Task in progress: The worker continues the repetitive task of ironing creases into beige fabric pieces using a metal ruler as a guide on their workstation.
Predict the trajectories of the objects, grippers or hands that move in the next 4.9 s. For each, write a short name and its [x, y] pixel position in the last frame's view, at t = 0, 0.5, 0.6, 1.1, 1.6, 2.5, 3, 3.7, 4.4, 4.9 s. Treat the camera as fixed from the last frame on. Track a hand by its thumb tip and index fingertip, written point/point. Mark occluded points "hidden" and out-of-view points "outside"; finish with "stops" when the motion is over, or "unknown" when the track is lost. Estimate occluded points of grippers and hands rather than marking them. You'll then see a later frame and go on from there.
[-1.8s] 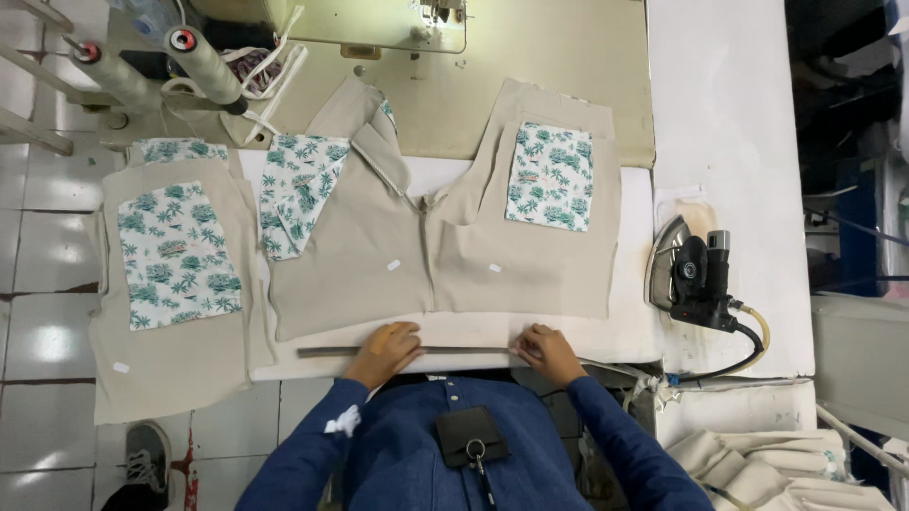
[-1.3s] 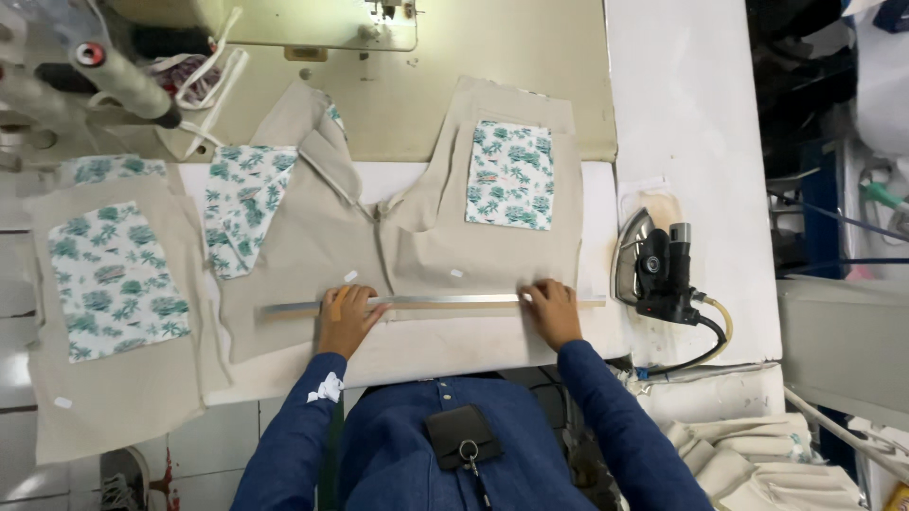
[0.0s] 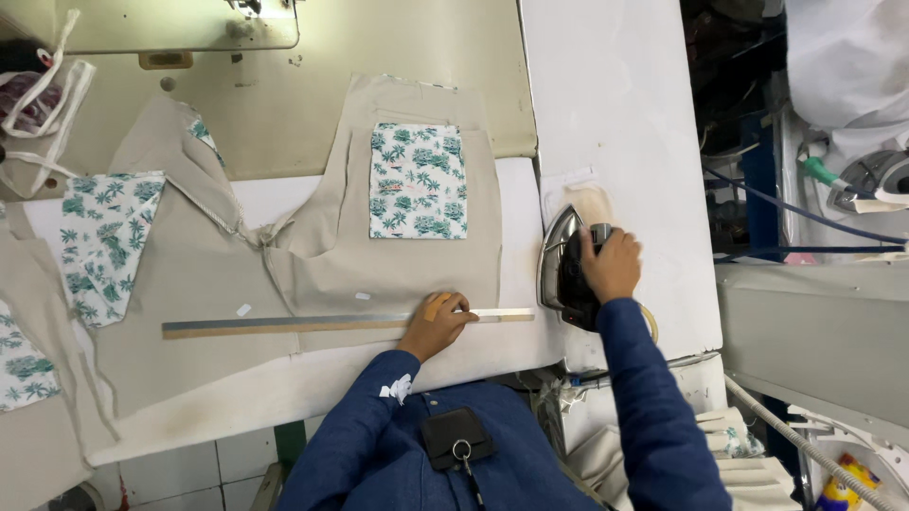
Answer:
long metal ruler: [348, 322] [351, 321] [353, 318] [389, 317] [372, 311] [337, 322] [323, 325] stops
black steam iron: [572, 267] [531, 340] [524, 337] [463, 351] [395, 354] [321, 361] [300, 366] [276, 378] [225, 383] [171, 403]
left hand: [465, 318]/[469, 320] [470, 318]/[473, 318] [465, 320]/[466, 316] [376, 329]/[366, 328] [310, 349]/[298, 339] [239, 351]/[238, 346] [249, 364]/[247, 357] [247, 351]/[241, 354] [205, 377]/[193, 379] [158, 385]/[147, 394]
right hand: [580, 231]/[604, 227] [515, 354]/[539, 344] [508, 357]/[531, 349] [442, 369]/[466, 358] [374, 376]/[401, 362] [299, 386]/[334, 369] [290, 397]/[321, 377] [270, 403]/[303, 382] [216, 412]/[256, 388] [165, 432]/[212, 405]

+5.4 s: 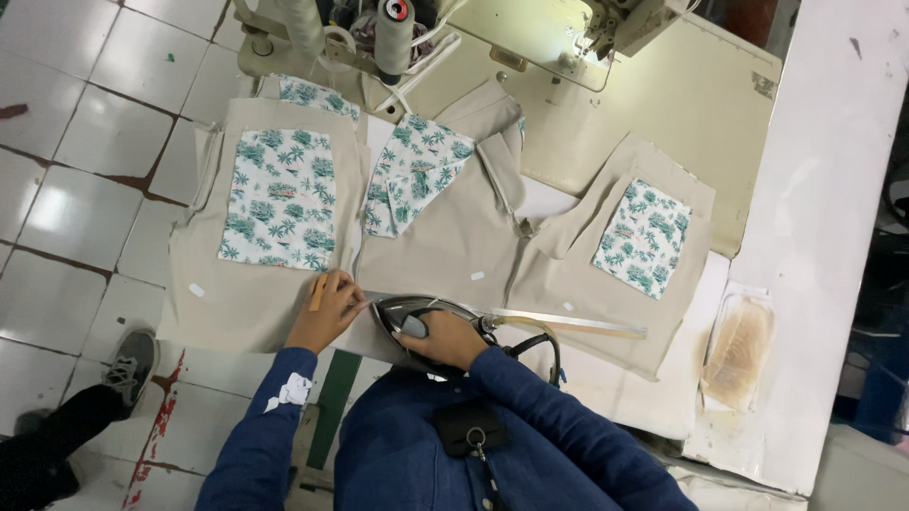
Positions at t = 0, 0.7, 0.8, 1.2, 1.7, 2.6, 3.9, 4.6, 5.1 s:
long metal ruler: [491, 314] [496, 315] [496, 315] [496, 315] [497, 303] [493, 357] stops
black steam iron: [429, 329] [403, 328] [393, 324] [466, 337] [738, 390] [754, 385] stops
beige shorts piece with floral pockets: [521, 263] [521, 263] [521, 263] [521, 263] [521, 263] [511, 261] [542, 236] [524, 227] [625, 204]
left hand: [366, 304]/[352, 303] [279, 284]/[282, 285] [279, 290]/[281, 293] [414, 272]/[416, 264] [511, 305]/[504, 303] [440, 164]/[455, 134] [461, 203]/[447, 195] [386, 319]/[396, 306] [530, 203]/[526, 202]
right hand: [395, 340]/[421, 339] [364, 343]/[397, 338] [352, 339]/[385, 334] [423, 341]/[444, 328] [743, 354]/[735, 381] [633, 242]/[653, 209] [669, 252]/[664, 236] [640, 366]/[631, 340] [645, 301]/[637, 292]

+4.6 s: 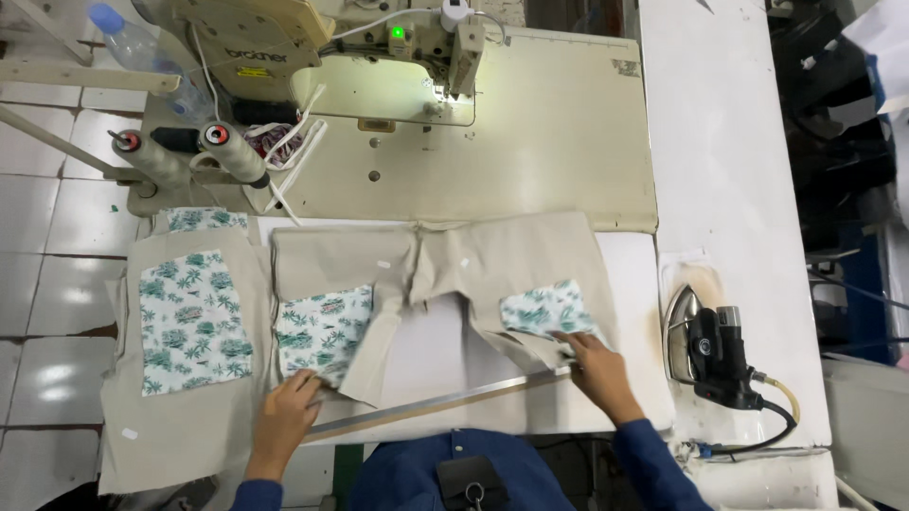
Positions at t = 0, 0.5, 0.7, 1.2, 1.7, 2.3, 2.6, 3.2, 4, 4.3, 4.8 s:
black steam iron: [710, 351] [710, 351] [710, 351] [710, 351] [705, 345] [590, 293] [592, 307] [640, 321] [723, 340] stops
beige shorts piece with floral pockets: [426, 270] [458, 234] [428, 286] [441, 325] [457, 317] [447, 316] [447, 319] [461, 320] [442, 327] [429, 330] [428, 324]
left hand: [316, 401]/[321, 386] [342, 269]/[337, 270] [453, 389]/[465, 381] [452, 375]/[456, 361] [404, 362]/[351, 353] [370, 354]/[368, 358] [378, 338]/[372, 354] [397, 335]/[367, 326] [394, 341]/[373, 346] [381, 338]/[380, 341] [371, 330]/[387, 339]
right hand: [582, 367]/[563, 344] [525, 313]/[525, 304] [479, 395]/[457, 387] [520, 348]/[518, 357] [697, 324]/[715, 346] [583, 264]/[598, 290] [584, 281]/[606, 307] [642, 290]/[650, 317] [529, 314]/[534, 308] [494, 377]/[532, 342] [483, 386]/[506, 375]

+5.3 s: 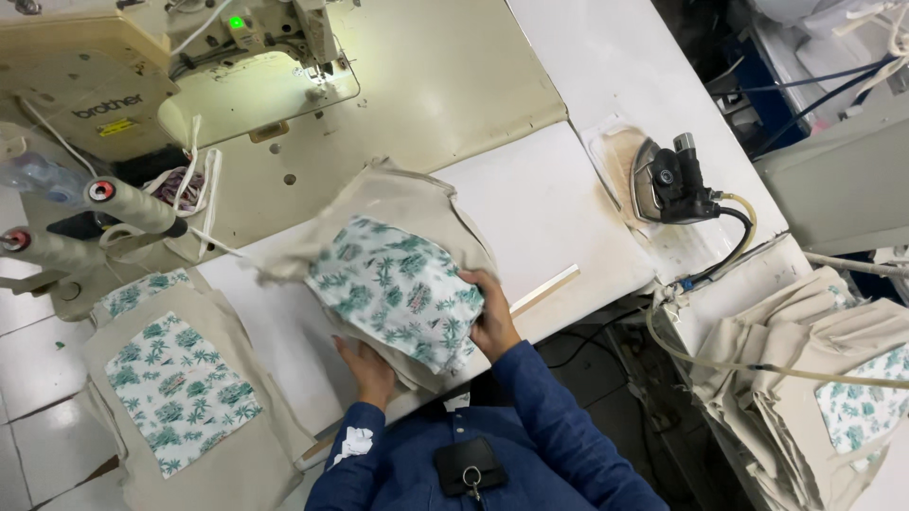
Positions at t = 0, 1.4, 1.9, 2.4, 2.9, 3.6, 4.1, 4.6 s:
beige shorts piece with floral pockets: [391, 277] [854, 505] [812, 396] hidden hidden hidden hidden hidden
beige shorts piece with floral pockets: [192, 405] [192, 405] [192, 405] [192, 405] [205, 423] [442, 309] [473, 210] [435, 236]
left hand: [327, 334]/[363, 316] [530, 341]/[537, 339] [520, 326]/[520, 318] [384, 413]/[382, 404] [307, 501]/[309, 480] [328, 418]/[330, 419] [252, 316]/[252, 321] [291, 395]/[300, 407]
right hand: [461, 281]/[452, 278] outside [761, 368]/[772, 361] [523, 343]/[524, 347] [252, 454]/[273, 448] [617, 248]/[600, 243] [647, 96]/[618, 106] [586, 224]/[619, 236]

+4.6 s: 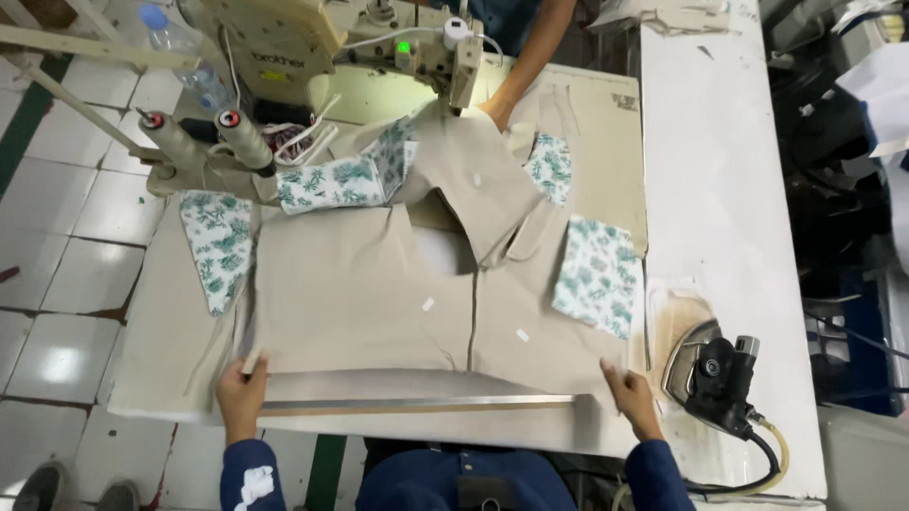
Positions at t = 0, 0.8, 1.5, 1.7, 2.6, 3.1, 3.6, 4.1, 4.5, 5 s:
long metal ruler: [419, 405] [421, 426] [468, 372] [458, 370] [465, 368] [464, 370] [463, 369] [470, 373] [467, 374] [457, 370]
black steam iron: [710, 376] [710, 376] [710, 376] [710, 376] [704, 373] [642, 445] [573, 435] [534, 424] [515, 421] [482, 405]
beige shorts piece with floral pockets: [462, 291] [461, 315] stops
left hand: [262, 354]/[262, 368] [421, 431]/[414, 424] [467, 381]/[467, 363] [544, 421]/[555, 410] [572, 410]/[572, 412] [574, 413]/[573, 412] [499, 394]/[491, 391] [455, 389]/[459, 386] [466, 378]/[460, 383] [417, 383]/[411, 379]
right hand: [603, 362]/[628, 392] [495, 446]/[496, 434] [587, 416]/[590, 403] [587, 418]/[591, 411] [735, 340]/[738, 352] [636, 449]/[649, 452] [556, 447]/[568, 444] [517, 431]/[531, 433] [494, 428]/[507, 426] [460, 416]/[478, 415]

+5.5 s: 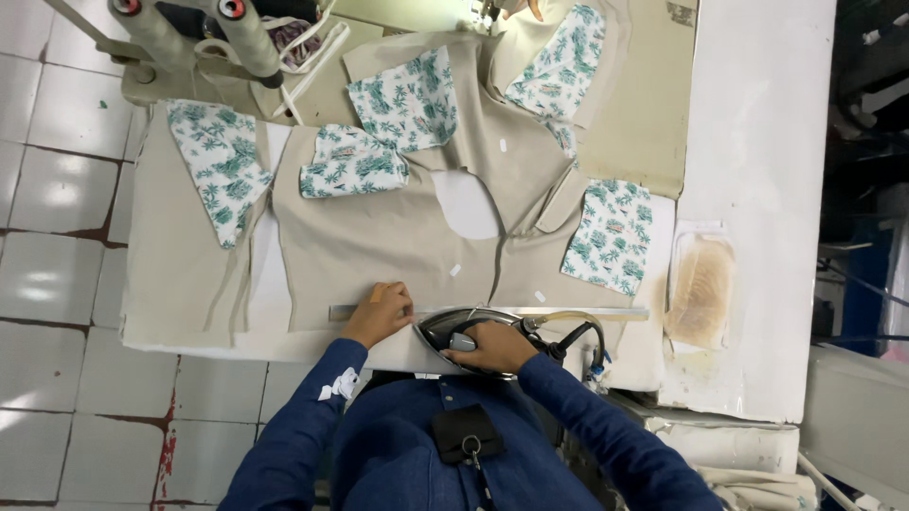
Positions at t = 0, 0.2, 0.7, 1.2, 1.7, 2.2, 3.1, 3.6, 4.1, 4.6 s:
long metal ruler: [489, 311] [484, 312] [459, 317] [455, 317] [464, 314] [408, 305] [412, 307] [420, 304] [420, 304] [413, 308]
black steam iron: [470, 341] [453, 341] [405, 340] [380, 334] [399, 340] [401, 336] [360, 336] [348, 335] [297, 322] [555, 358]
left hand: [413, 320]/[405, 319] [393, 320]/[384, 318] [351, 316]/[341, 316] [305, 305]/[297, 310] [351, 307]/[348, 304] [303, 330]/[288, 305] [312, 308]/[306, 309] [229, 321]/[229, 318] [211, 357]/[206, 353] [440, 295]/[444, 289]
right hand: [445, 358]/[468, 353] [427, 360]/[451, 354] [374, 350]/[401, 344] [345, 352]/[381, 342] [371, 358]/[401, 343] [373, 357]/[402, 343] [323, 358]/[353, 337] [310, 357]/[344, 342] [253, 348]/[293, 340] [546, 340]/[552, 365]

